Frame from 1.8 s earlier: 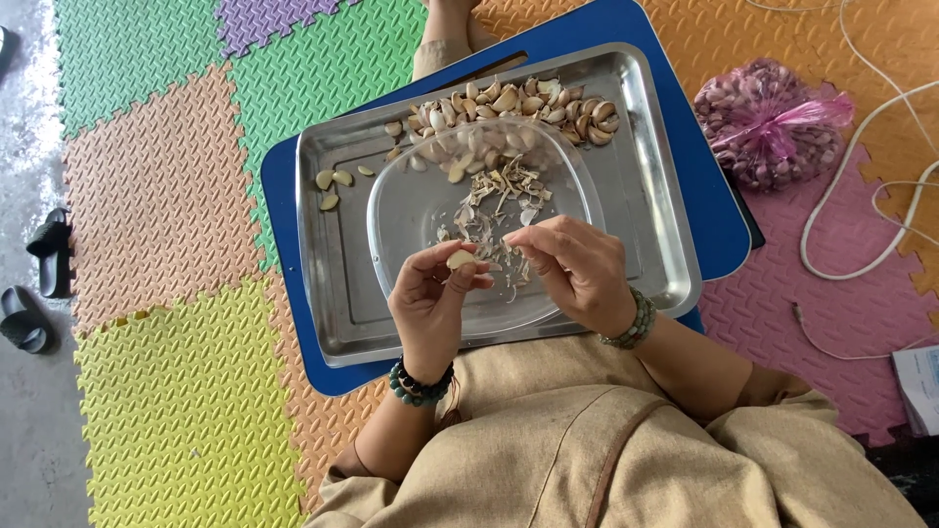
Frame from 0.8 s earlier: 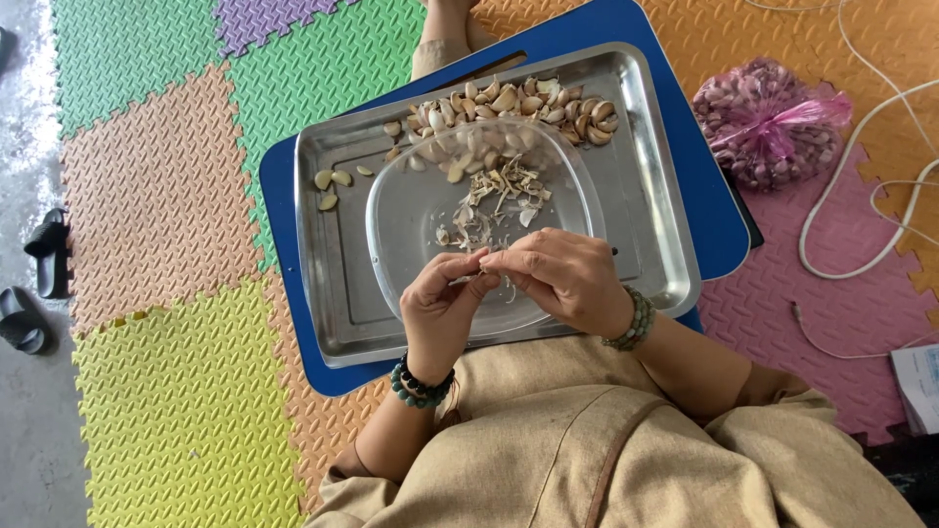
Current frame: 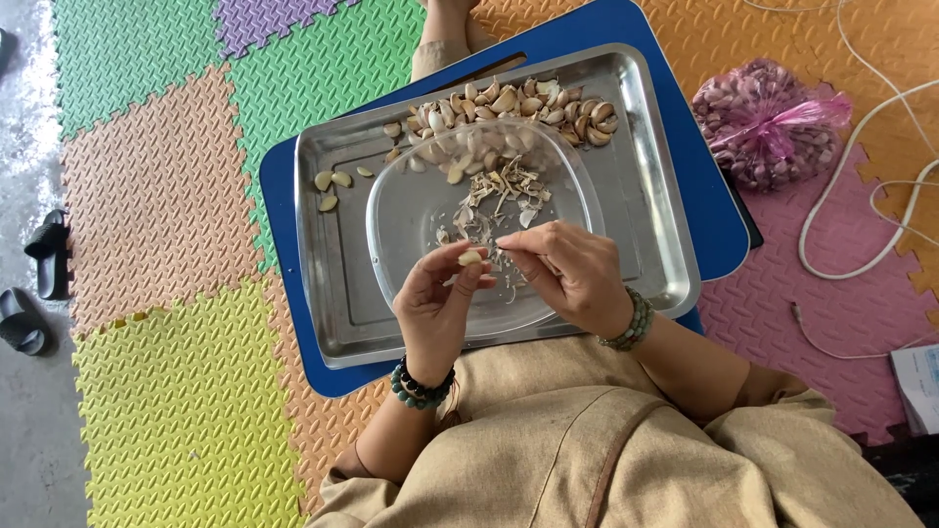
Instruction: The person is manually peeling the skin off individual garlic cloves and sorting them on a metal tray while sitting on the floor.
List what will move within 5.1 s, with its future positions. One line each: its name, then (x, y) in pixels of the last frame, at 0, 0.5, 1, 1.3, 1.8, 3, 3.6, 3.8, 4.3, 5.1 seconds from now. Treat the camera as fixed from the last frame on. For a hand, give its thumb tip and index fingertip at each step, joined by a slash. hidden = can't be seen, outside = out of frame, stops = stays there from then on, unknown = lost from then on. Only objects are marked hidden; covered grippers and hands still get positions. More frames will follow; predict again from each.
small black-handled knife: (499, 249) (611, 251) (615, 253) (621, 254) (512, 239) (613, 251) (619, 254) (502, 255) (543, 253) (612, 250)
garlic clove: (469, 258) (482, 266) (481, 266) (481, 261) (456, 256) (483, 262) (488, 264) (483, 259) (485, 262) (473, 256)
left hand: (474, 265)/(467, 245) (492, 271)/(484, 255) (490, 272)/(483, 258) (484, 270)/(478, 254) (455, 261)/(452, 249) (485, 269)/(480, 249) (492, 272)/(489, 254) (485, 266)/(482, 247) (488, 267)/(484, 250) (471, 261)/(471, 236)
right hand: (513, 252)/(503, 244) (502, 262)/(490, 259) (502, 263)/(484, 260) (515, 255)/(498, 245) (524, 246)/(509, 231) (507, 268)/(491, 253) (511, 253)/(499, 245) (512, 260)/(499, 248) (509, 252)/(499, 249) (505, 268)/(492, 253)

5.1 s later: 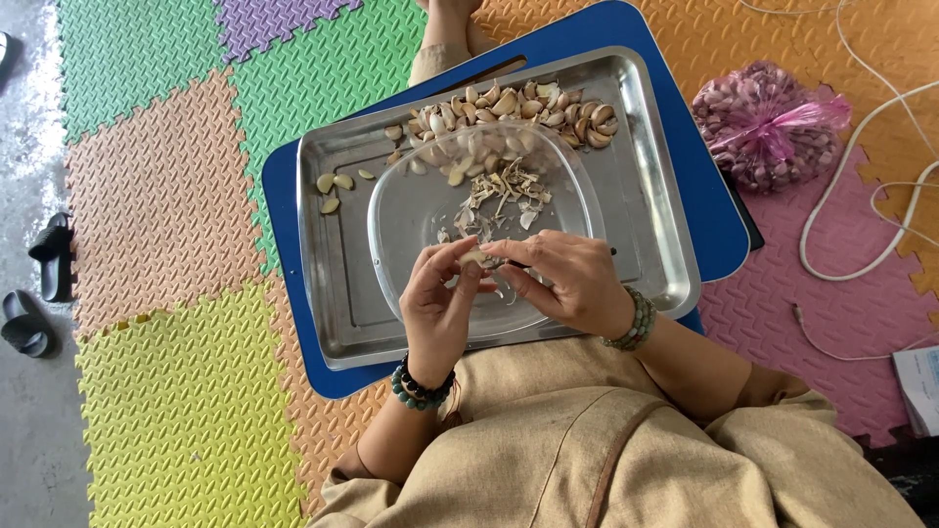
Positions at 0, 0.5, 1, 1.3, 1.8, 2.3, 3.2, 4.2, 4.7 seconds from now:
small black-handled knife: (612, 251) (501, 254) (616, 252) (613, 251) (614, 251) (613, 251) (617, 254) (610, 254) (606, 253)
garlic clove: (474, 257) (473, 255) (485, 259) (480, 261) (481, 262) (485, 265) (474, 256) (309, 206) hidden
left hand: (472, 262)/(472, 238) (471, 266)/(472, 239) (491, 272)/(483, 256) (491, 271)/(480, 255) (490, 269)/(486, 246) (495, 272)/(488, 240) (474, 266)/(467, 245) (311, 209)/(295, 205) (373, 167)/(374, 151)

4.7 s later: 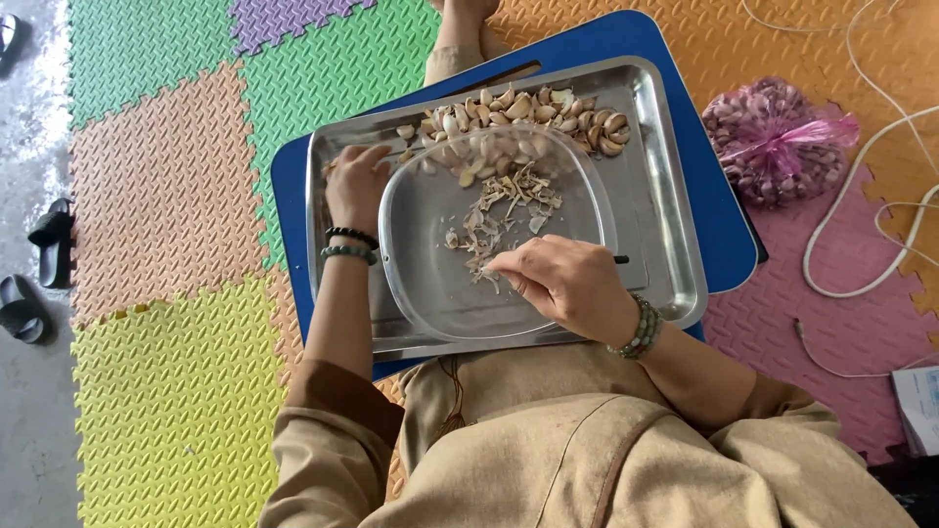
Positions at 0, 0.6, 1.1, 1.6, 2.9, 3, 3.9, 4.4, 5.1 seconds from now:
garlic clove: (405, 154) (430, 203) (450, 241) (486, 255) (488, 262) (480, 261) (488, 266) (490, 267) (477, 262)
left hand: (385, 166)/(386, 150) (387, 170)/(386, 152) (452, 243)/(458, 230) (491, 262)/(483, 247) (495, 269)/(482, 259) (487, 265)/(476, 255) (500, 274)/(486, 253) (496, 272)/(484, 262) (484, 268)/(474, 254)
right hand: (508, 270)/(495, 270) (510, 262)/(502, 255) (513, 254)/(498, 219) (508, 263)/(496, 253) (513, 253)/(499, 244) (516, 253)/(503, 241) (507, 265)/(498, 260) (508, 266)/(494, 264) (522, 252)/(506, 243)

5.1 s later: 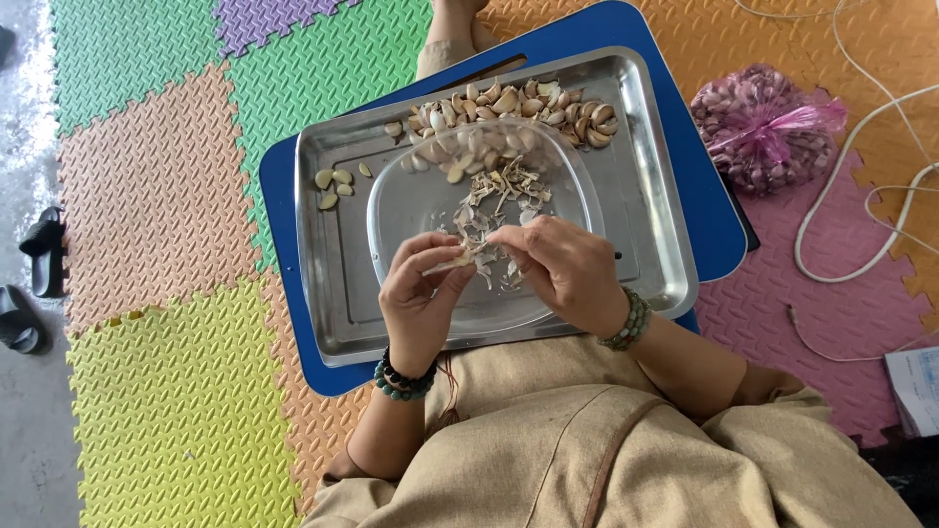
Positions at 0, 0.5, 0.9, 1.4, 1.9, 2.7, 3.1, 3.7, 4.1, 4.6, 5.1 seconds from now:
left hand: (471, 264)/(460, 250) (485, 271)/(473, 257) (484, 271)/(472, 259) (487, 273)/(475, 259) (489, 275)/(477, 263) (477, 265)/(473, 250) (471, 262)/(474, 246) (486, 266)/(478, 255) stops
right hand: (508, 247)/(492, 238) (497, 263)/(482, 258) (497, 262)/(480, 259) (496, 263)/(479, 258) (510, 252)/(491, 242) (500, 254)/(486, 245) (501, 254)/(485, 248) (504, 254)/(490, 249) (506, 252)/(489, 242) (499, 259)/(480, 255) (507, 252)/(491, 242)

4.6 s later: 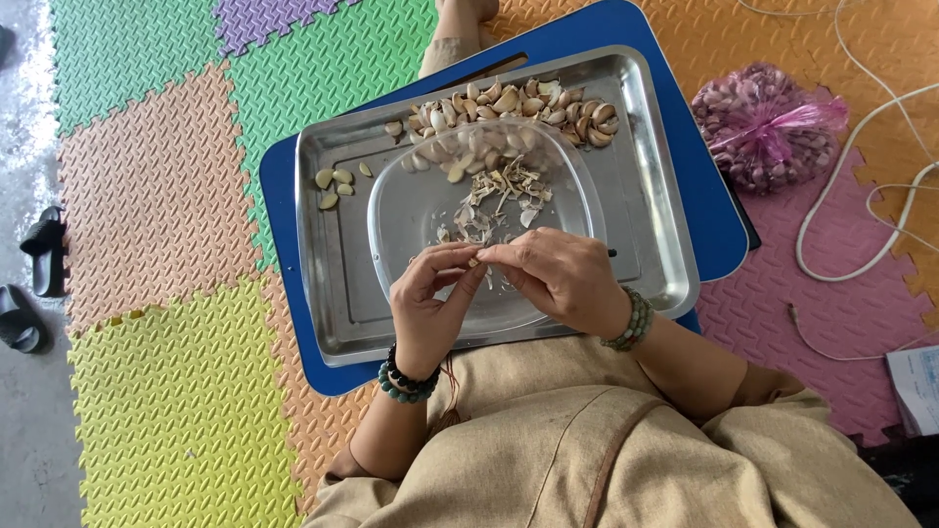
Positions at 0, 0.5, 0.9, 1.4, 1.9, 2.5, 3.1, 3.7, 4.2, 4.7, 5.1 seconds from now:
left hand: (483, 264)/(474, 253) (486, 267)/(477, 255) (484, 268)/(473, 259) (488, 272)/(481, 261) (487, 270)/(481, 253) (481, 269)/(472, 262) (491, 275)/(482, 261) (472, 259)/(458, 258) (481, 263)/(467, 267) (481, 272)/(452, 258) (486, 271)/(453, 252)

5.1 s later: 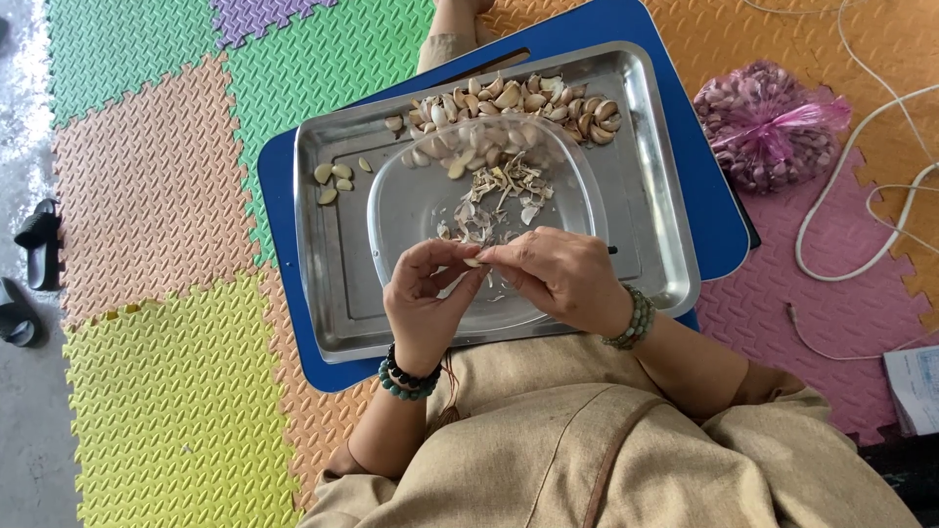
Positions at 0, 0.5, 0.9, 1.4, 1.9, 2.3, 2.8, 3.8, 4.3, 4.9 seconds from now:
left hand: (488, 268)/(455, 248) (491, 266)/(454, 244) (485, 268)/(451, 242) (483, 271)/(454, 245) (478, 267)/(455, 242) (474, 266)/(454, 242) (483, 265)/(474, 242) (483, 270)/(465, 254) stops

